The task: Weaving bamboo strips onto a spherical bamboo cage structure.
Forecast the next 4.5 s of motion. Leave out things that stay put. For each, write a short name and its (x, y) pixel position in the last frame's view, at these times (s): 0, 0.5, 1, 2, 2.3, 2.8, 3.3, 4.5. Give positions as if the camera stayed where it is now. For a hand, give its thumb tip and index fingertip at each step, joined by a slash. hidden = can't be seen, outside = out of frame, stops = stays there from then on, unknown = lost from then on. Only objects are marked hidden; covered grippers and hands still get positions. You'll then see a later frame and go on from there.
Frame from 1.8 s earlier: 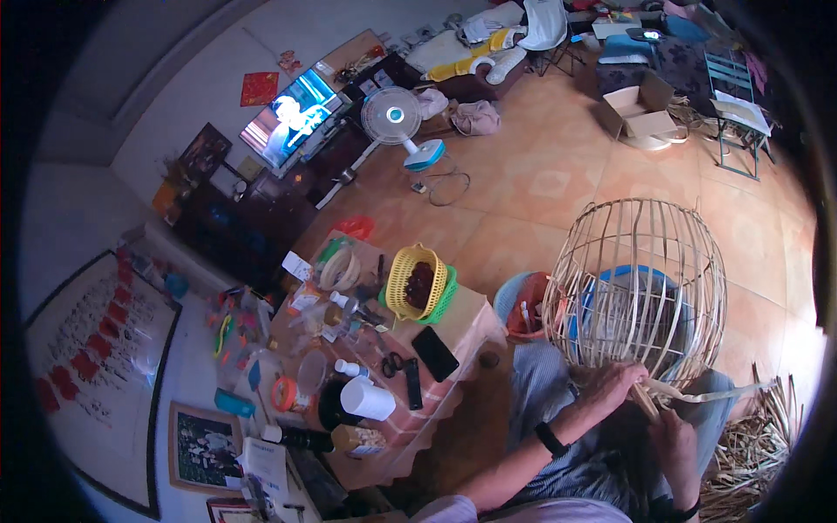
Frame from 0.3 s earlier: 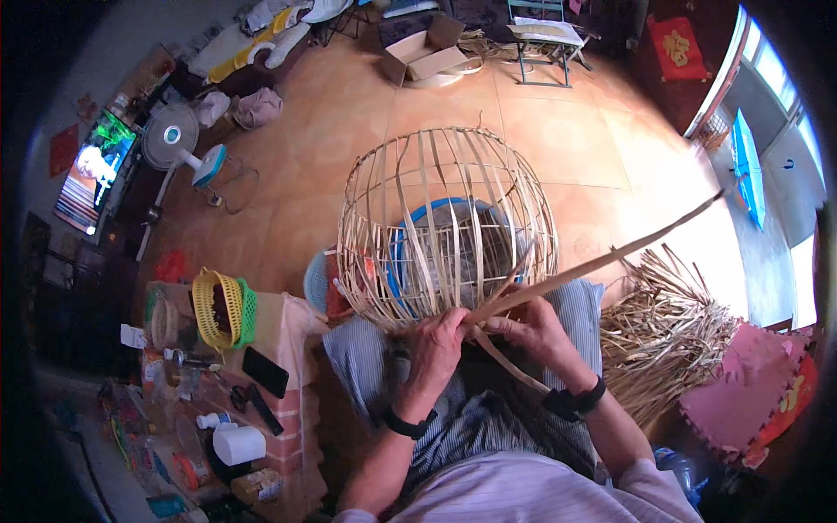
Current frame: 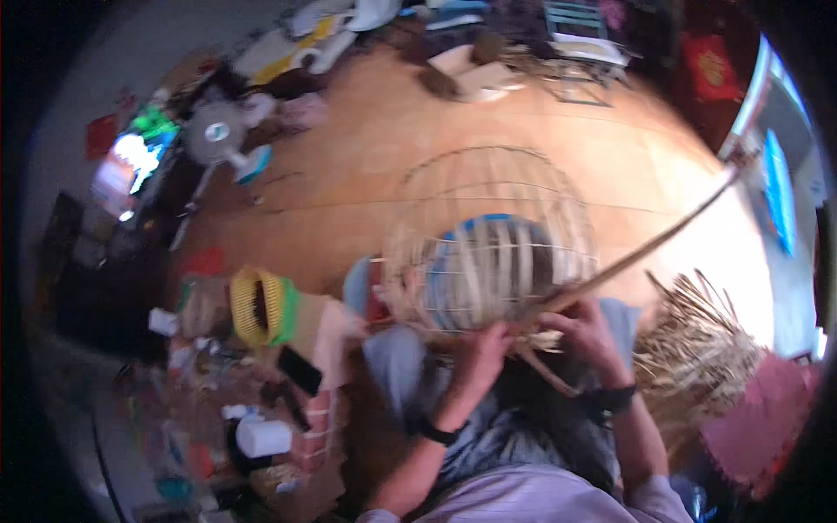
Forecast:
long flat weaving strip: (628, 261) (609, 235) (556, 231) (522, 322) (493, 265) (470, 241) (498, 304) (500, 289)
left hand: (507, 337)/(504, 331) (514, 344)/(514, 312) (523, 341)/(516, 318) (521, 335)/(524, 317) (514, 333)/(519, 319) (525, 325)/(519, 321) stops
right hand: (540, 317)/(541, 308) (530, 291)/(533, 290) (522, 312)/(525, 300) (528, 316)/(527, 304) (528, 324)/(535, 313) (542, 326)/(553, 326) (582, 323)/(591, 323) (556, 365)/(566, 366)

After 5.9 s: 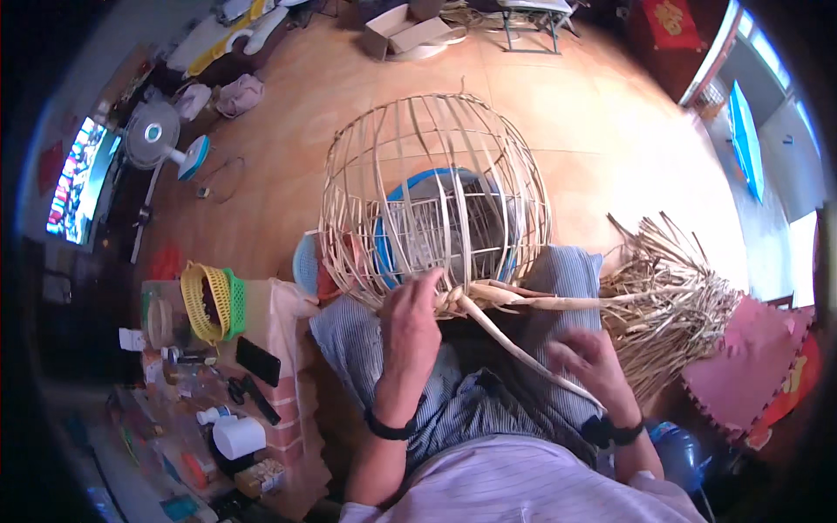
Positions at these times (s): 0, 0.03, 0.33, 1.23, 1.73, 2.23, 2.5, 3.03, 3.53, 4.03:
spherical bamboo cage: (435, 204) (436, 204) (439, 202) (439, 203) (434, 202) (435, 203) (437, 201) (409, 206) (412, 202) (414, 201)
long flat weaving strip: (569, 302) (569, 302) (582, 299) (582, 326) (595, 338) (594, 335) (594, 335) (594, 335) (594, 335) hidden
long flat weaving strip: (523, 356) (523, 356) (523, 356) (523, 356) (532, 310) (567, 217) (509, 173) (478, 172) (474, 173) (503, 236)
left hand: (431, 296)/(442, 274) (421, 298)/(433, 273) (453, 312)/(470, 270) (456, 312)/(471, 273) (471, 306)/(470, 290) (467, 293)/(460, 291) (468, 289)/(462, 292) (478, 279)/(473, 280) (479, 284)/(478, 276) (486, 279)/(480, 269)
right hand: (557, 346)/(559, 354) (542, 337)/(548, 335) (499, 299)/(506, 284) (500, 319)/(509, 308) (578, 324)/(549, 334) (516, 265)/(510, 263) (489, 246)/(494, 229) (492, 235)/(499, 227) (490, 229)/(496, 213) (513, 266)/(517, 261)

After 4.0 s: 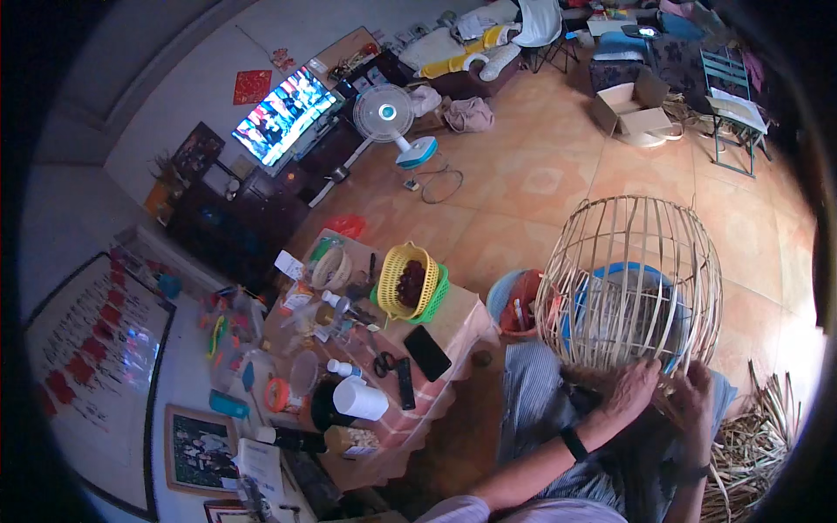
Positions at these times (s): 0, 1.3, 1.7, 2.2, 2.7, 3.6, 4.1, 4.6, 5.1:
spherical bamboo cage: (629, 288) (630, 285) (630, 286) (635, 286) (648, 294) (646, 294) (646, 294) (648, 291) (636, 290)
long flat weaving strip: hidden hidden hidden (643, 426) (647, 418) (634, 414) (695, 377) (738, 357) (730, 281)
long flat weaving strip: (683, 346) (659, 325) (663, 336) (658, 339) (660, 344) (714, 391) stops
left hand: (652, 377)/(652, 368) (631, 374)/(626, 364) (630, 376)/(629, 367) (627, 376)/(626, 372) (609, 375)/(628, 363) (611, 374)/(624, 365) (609, 390)/(627, 367) (612, 378)/(618, 370) (622, 377)/(621, 372)
right hand: (677, 375)/(680, 373) (654, 362)/(650, 367) (664, 371)/(658, 383) (654, 386)/(642, 394) (644, 386)/(634, 406) (628, 442)/(623, 450) (746, 382)/(726, 386) (635, 394)/(650, 373) (642, 363)/(643, 362)

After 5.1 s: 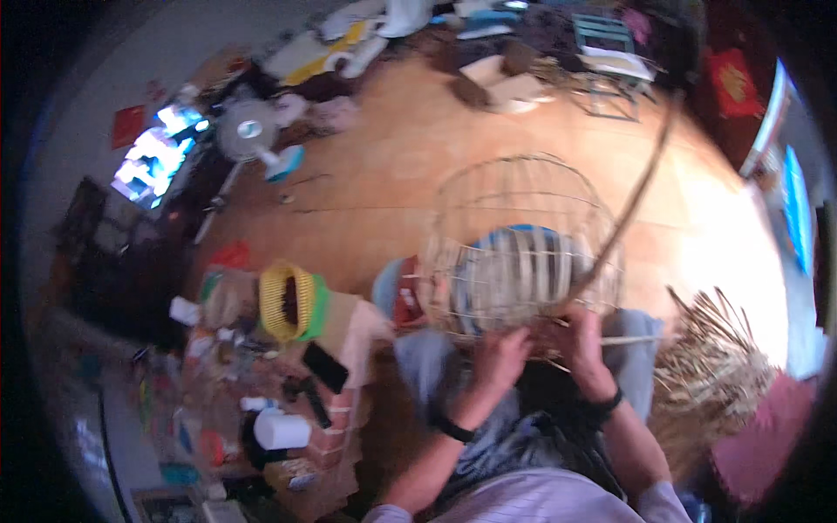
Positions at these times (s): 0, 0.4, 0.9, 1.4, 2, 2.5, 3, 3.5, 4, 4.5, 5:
long flat weaving strip: (625, 222) (558, 201) (541, 197) (490, 275) (533, 339) (492, 233) (500, 237) (549, 282) (529, 313) (489, 289) (521, 317)
left hand: (530, 341)/(527, 336) (531, 335)/(531, 329) (533, 335)/(531, 322) (529, 341)/(536, 319) (532, 345)/(535, 329) (538, 343)/(537, 329) (537, 339)/(536, 327) (539, 333)/(538, 321) (546, 319)/(535, 327) (542, 327)/(534, 328) (498, 336)/(508, 328)
right hand: (548, 322)/(549, 320) (543, 303)/(547, 299) (547, 303)/(551, 304) (545, 317)/(548, 315) (544, 325)/(547, 317) (546, 323)/(548, 311) (557, 330)/(571, 327) (573, 327)/(583, 326) (578, 331)/(590, 328) (557, 339)/(572, 331) (584, 358)/(594, 360)

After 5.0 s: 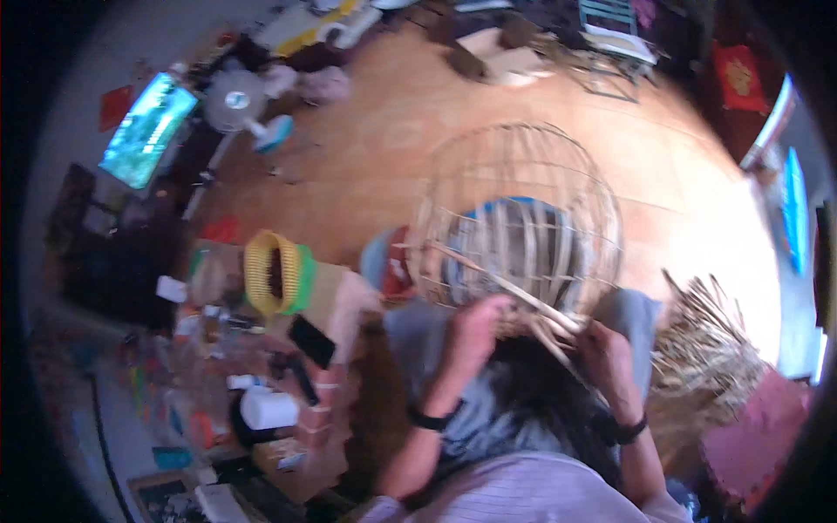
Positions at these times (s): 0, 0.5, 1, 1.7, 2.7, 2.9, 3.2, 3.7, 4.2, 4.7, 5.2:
spherical bamboo cage: (515, 228) (524, 227) (533, 226) (534, 227) (526, 225) (520, 224) (513, 222) stops
long flat weaving strip: (517, 290) (517, 284) (622, 332) (637, 300) (659, 304) (659, 304) (659, 304) (659, 304) (659, 304) (659, 304) (648, 302)
long flat weaving strip: (560, 356) (560, 356) (560, 356) (548, 356) (613, 251) (559, 244) (548, 297) (516, 315) (520, 289) (553, 315) (554, 337)
left hand: (492, 310)/(502, 302) (503, 348)/(514, 344) (520, 336)/(537, 318) (524, 315)/(533, 306) (530, 334)/(531, 294) (530, 326)/(536, 293) (536, 318)/(537, 296) (532, 324)/(533, 306) (531, 324)/(534, 309) (537, 324)/(546, 303) (532, 326)/(539, 312)
right hand: (581, 337)/(590, 340) (549, 329)/(565, 325) (652, 339)/(641, 335) (548, 393)/(556, 388) (578, 266)/(570, 269) (555, 273)/(559, 266) (561, 294)/(566, 291) (548, 314)/(553, 301) (562, 311)/(564, 303) (574, 347)/(583, 340) (586, 311)/(593, 317)

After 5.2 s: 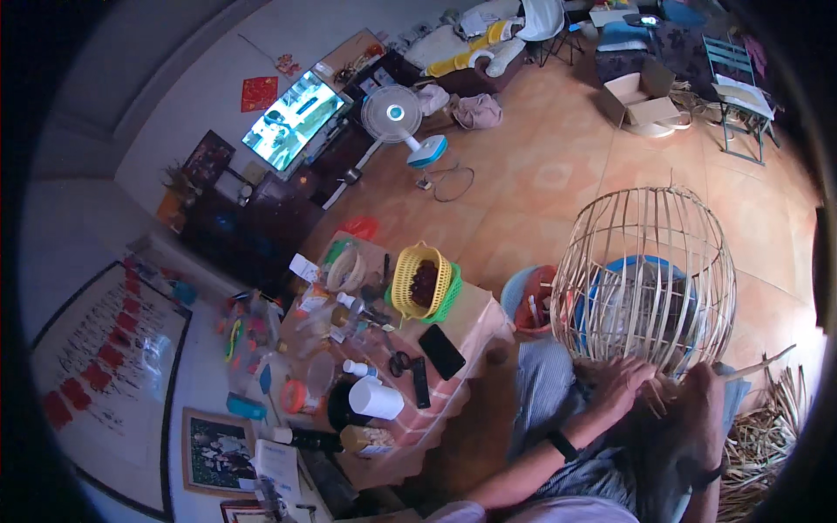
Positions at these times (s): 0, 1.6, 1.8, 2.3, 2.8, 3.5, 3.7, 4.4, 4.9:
spherical bamboo cage: (643, 282) (665, 291) (663, 288) (663, 291) (657, 284) (646, 280) stops
long flat weaving strip: (739, 373) (762, 379) (773, 338) (747, 298) (692, 357) (671, 326) (680, 334) (692, 407) (689, 374)
long flat weaving strip: (658, 396) (687, 397) (735, 406) stops
left hand: (641, 384)/(651, 372) (655, 389)/(662, 375) (653, 385)/(660, 367) (649, 389)/(656, 362) (653, 392)/(657, 369) (651, 385)/(654, 371) (654, 382)/(659, 369) (657, 390)/(669, 370) (652, 386)/(669, 367)
right hand: (690, 379)/(694, 386) (703, 400)/(699, 394) (706, 363)/(699, 360) (681, 339)/(675, 337) (678, 372)/(675, 361) (677, 373)/(684, 353) (684, 378)/(693, 362) (692, 424)/(696, 425) (681, 380)/(690, 378)

